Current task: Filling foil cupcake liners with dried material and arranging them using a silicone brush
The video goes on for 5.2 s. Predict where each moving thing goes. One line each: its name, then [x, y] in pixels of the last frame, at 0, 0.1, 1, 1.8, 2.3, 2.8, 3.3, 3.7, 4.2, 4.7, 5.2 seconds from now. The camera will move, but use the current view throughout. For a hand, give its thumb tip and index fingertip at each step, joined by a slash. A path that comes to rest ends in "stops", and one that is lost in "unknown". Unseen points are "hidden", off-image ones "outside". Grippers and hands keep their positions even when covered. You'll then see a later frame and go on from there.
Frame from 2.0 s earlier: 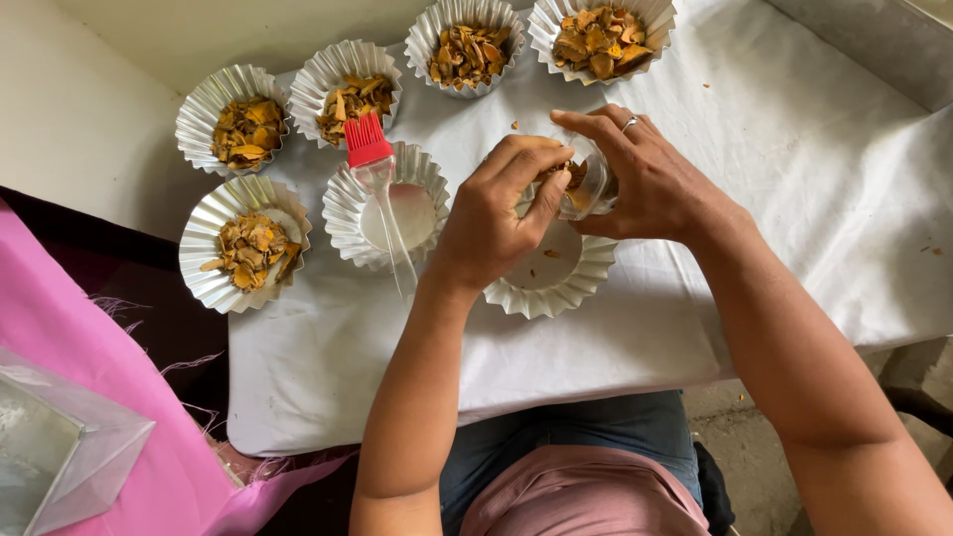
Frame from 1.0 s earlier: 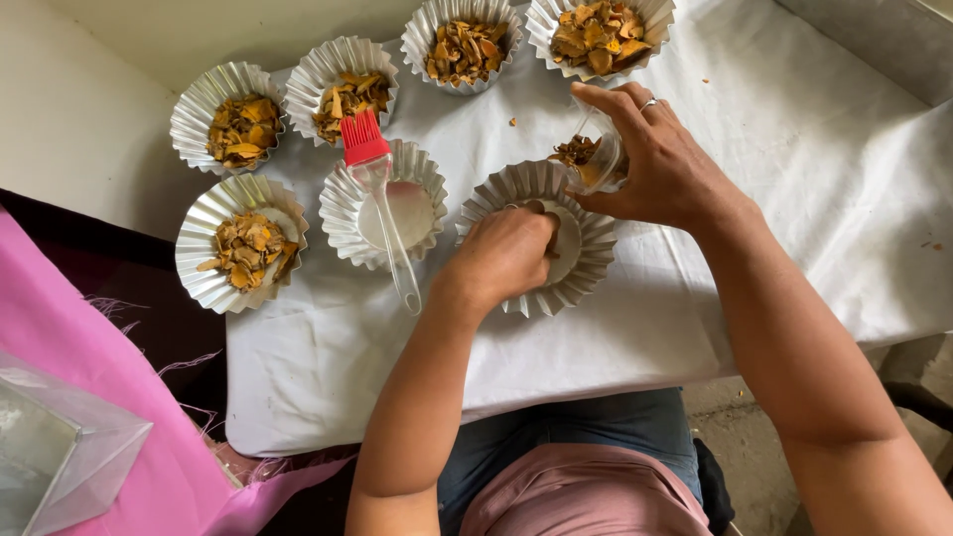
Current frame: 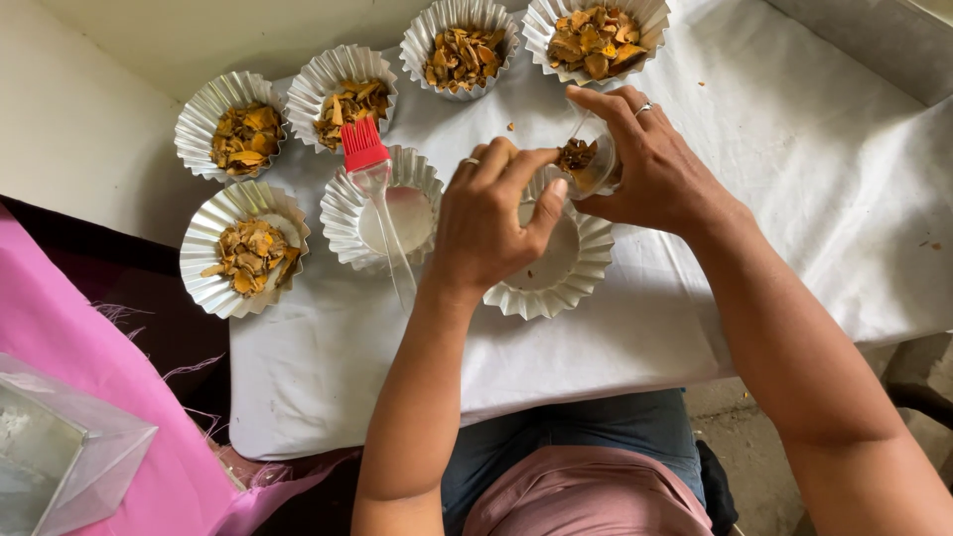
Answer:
clear plastic bag of dried slices: [582, 159] [587, 159] [578, 166] [600, 142] [598, 136] [599, 136] [601, 135] [600, 133] [649, 131] [631, 165] [608, 169]
left hand: [558, 185]/[553, 153] [568, 197]/[561, 154] [602, 216]/[579, 148] [483, 184]/[501, 165] [493, 107]/[509, 124] [498, 122]/[509, 114] [499, 114]/[499, 111] [574, 74]/[565, 91] [634, 168]/[621, 157] [605, 165]/[602, 138] [600, 160]/[598, 144]
right hand: [567, 192]/[574, 94] [572, 188]/[576, 95] [565, 184]/[569, 102] [579, 176]/[599, 60] [584, 180]/[602, 54] [582, 179]/[602, 55] [581, 178]/[604, 57] [571, 174]/[606, 48] [597, 191]/[682, 1] [644, 127]/[628, 130] [602, 148]/[605, 148]

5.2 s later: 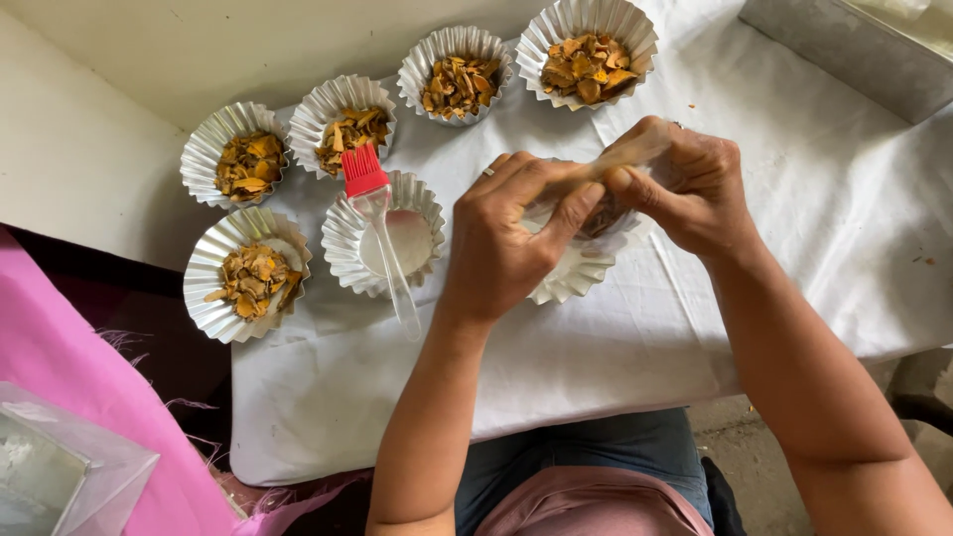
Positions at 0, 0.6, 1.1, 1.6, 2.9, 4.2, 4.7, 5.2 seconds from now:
clear plastic bag of dried slices: [603, 197] [546, 189] [521, 211] [589, 163] [820, 122] [739, 176] stops
fluted foil cup: [563, 246] [563, 246] [563, 237] [623, 196] [812, 163] [739, 185] stops
fluted foil cup: [383, 232] [383, 232] [383, 232] [383, 232] [383, 232] [383, 232] [384, 247] [522, 182]
red silicone brush with clear handle: [380, 231] [380, 231] [380, 231] [380, 231] [380, 231] [389, 230] [391, 216] [277, 264]
left hand: [595, 190]/[593, 174] [539, 177]/[534, 179] [496, 166]/[486, 164] [441, 137]/[417, 106] [499, 161]/[481, 140] [358, 243]/[371, 195] [369, 218]/[370, 202] [279, 269]/[268, 283]
right hand: [597, 176]/[600, 175] [621, 183]/[597, 116] [600, 192]/[603, 197] [694, 170]/[691, 173] [743, 206]/[780, 205] [513, 163]/[519, 143] [451, 247]/[432, 213] [613, 202]/[580, 174]

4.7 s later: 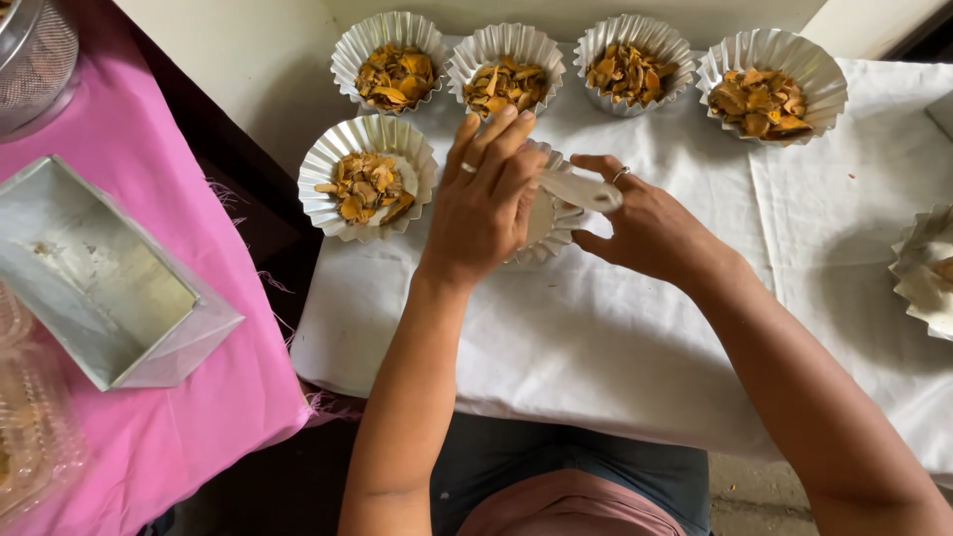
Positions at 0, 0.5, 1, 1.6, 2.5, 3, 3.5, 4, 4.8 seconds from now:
fluted foil cup: [536, 205] [687, 193] [698, 194] [717, 194] [706, 194] stops
fluted foil cup of dried slices: [366, 177] [364, 173] [406, 187] [540, 188] [540, 197] stops
red silicone brush with clear handle: [548, 179] [402, 185] [456, 227] [566, 200] [439, 130] [464, 121] [451, 149] [454, 175] [440, 173]
dried orange slice: hidden hidden hidden hidden hidden hidden [587, 156] [579, 165] [691, 217]
left hand: [540, 173]/[543, 158] [407, 190]/[392, 200] [463, 219]/[463, 215] [627, 179]/[603, 195] [470, 127]/[454, 94] [507, 137]/[485, 101] [477, 126]/[491, 100] [519, 155]/[524, 144] [490, 141]/[491, 134]
right hand: [577, 231]/[569, 191] [752, 245]/[726, 206] [764, 212]/[746, 194] [784, 206]/[767, 188] [535, 210]/[554, 182] [547, 197]/[547, 166] [603, 149]/[574, 159] [583, 159]/[557, 179] [550, 225]/[567, 203]

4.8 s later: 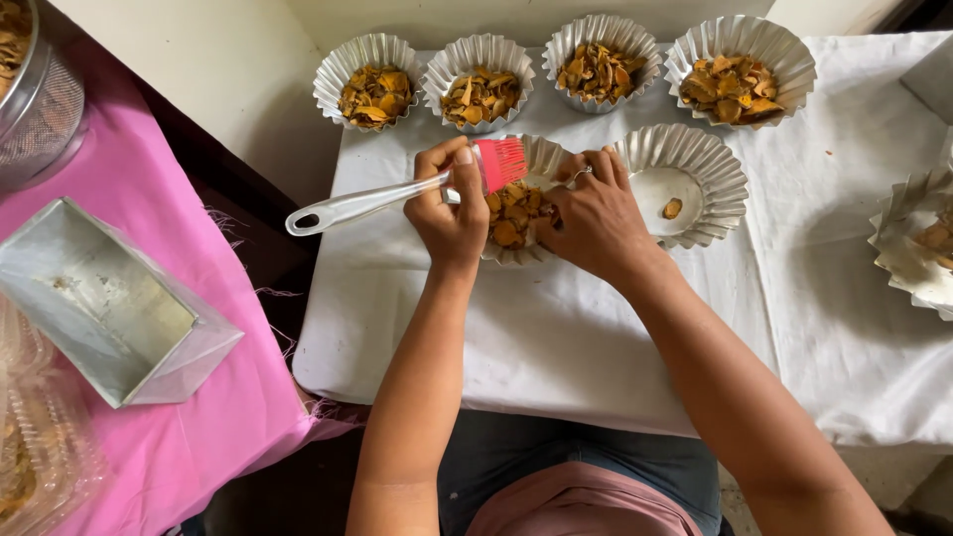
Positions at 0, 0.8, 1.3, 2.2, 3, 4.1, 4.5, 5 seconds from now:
red silicone brush with clear handle: [414, 186] [440, 192] [405, 184] [406, 179] [406, 181] [398, 189] [441, 199] [400, 190]
dried orange slice: hidden [556, 177] [639, 165] [653, 209] hidden hidden hidden hidden
dried orange slice: hidden hidden hidden hidden [615, 149] [658, 181] stops
dried orange slice: hidden hidden hidden hidden hidden hidden [548, 175] [650, 142]
left hand: [463, 152]/[464, 144] [495, 164]/[499, 161] [460, 155]/[465, 151] [459, 149]/[461, 147] [462, 155]/[467, 153] [451, 153]/[458, 152] [485, 163]/[496, 160] [449, 154]/[453, 147]
right hand: [537, 226]/[553, 203] [555, 172]/[556, 185] [647, 154]/[654, 180] [523, 195]/[533, 198] [619, 143]/[621, 139] [541, 215]/[549, 212] [542, 175]/[541, 174] [673, 137]/[671, 143]

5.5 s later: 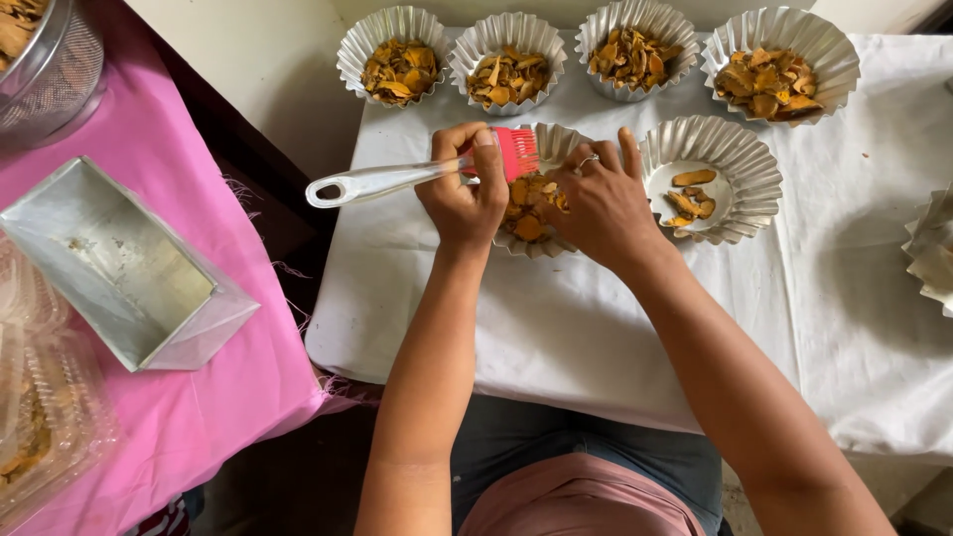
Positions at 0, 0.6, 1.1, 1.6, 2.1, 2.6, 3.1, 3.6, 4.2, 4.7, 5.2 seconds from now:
red silicone brush with clear handle: [427, 170] [482, 174] [448, 165] [440, 155] [441, 156] [437, 164] [451, 187] [453, 172] [452, 171] [456, 183] [448, 156]
dried orange slice: hidden [578, 158] [661, 136] hidden hidden hidden hidden hidden hidden hidden hidden
dried orange slice: hidden hidden hidden hidden hidden [559, 178] [573, 140] [702, 142] [713, 209] stops
left hand: [480, 132]/[484, 131] [528, 149]/[536, 153] [503, 141]/[506, 138] [490, 129]/[490, 129] [495, 131]/[494, 129] [492, 133]/[494, 129] [495, 142]/[493, 125] [505, 138]/[502, 126] [505, 135]/[503, 127] [525, 157]/[527, 149] [500, 136]/[504, 138]
right hand: [546, 205]/[555, 184] [573, 157]/[574, 154] [651, 135]/[658, 130] [575, 192]/[575, 171] [564, 207]/[568, 192] [574, 184]/[567, 166] [576, 153]/[581, 143] [721, 153]/[719, 141] [572, 202]/[581, 192] [578, 183]/[580, 176] [667, 171]/[705, 177]

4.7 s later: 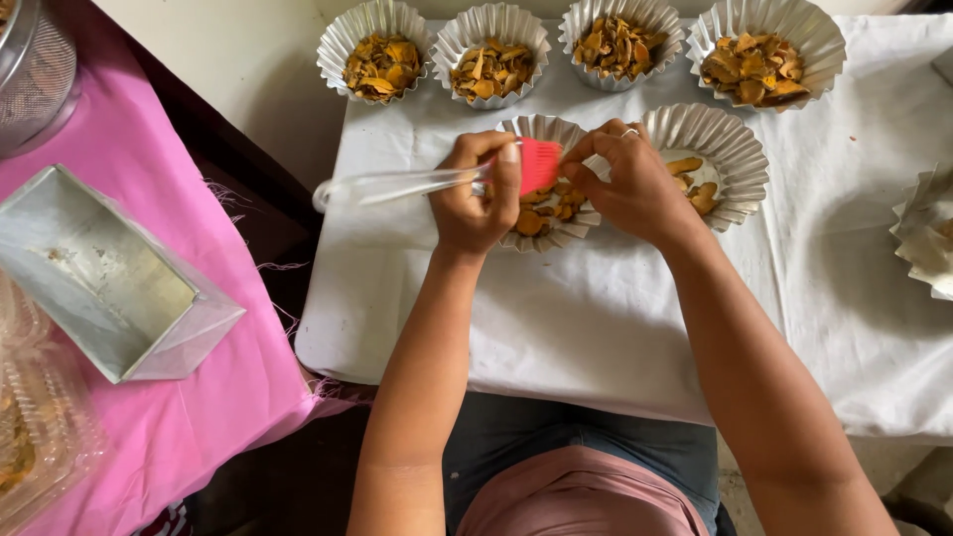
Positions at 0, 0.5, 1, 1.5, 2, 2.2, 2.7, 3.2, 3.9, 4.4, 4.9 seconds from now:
red silicone brush with clear handle: [442, 179] [433, 151] [432, 149] [430, 170] [435, 178] [443, 172] [437, 169] [441, 168] [461, 193] [463, 184] [441, 175]
dried orange slice: hidden hidden hidden [560, 160] [575, 133] [672, 121] hidden hidden hidden hidden hidden
dried orange slice: hidden hidden hidden hidden hidden hidden hidden hidden [570, 143] [593, 125] hidden
left hand: [511, 149]/[513, 141] [486, 129]/[490, 131] [486, 127]/[488, 128] [489, 133]/[493, 129] [484, 133]/[484, 119] [494, 134]/[491, 121] [490, 131]/[487, 119] [496, 133]/[493, 123] [519, 150]/[518, 137] [517, 140]/[516, 126] [492, 131]/[490, 119]
right hand: [567, 174]/[569, 168] [656, 160]/[694, 165] [527, 225]/[549, 208] [561, 164]/[561, 164] [591, 142]/[586, 136] [686, 121]/[677, 143] [554, 189]/[567, 170] [549, 194]/[564, 185] [564, 146]/[567, 152] [591, 124]/[589, 131] [649, 141]/[650, 143]

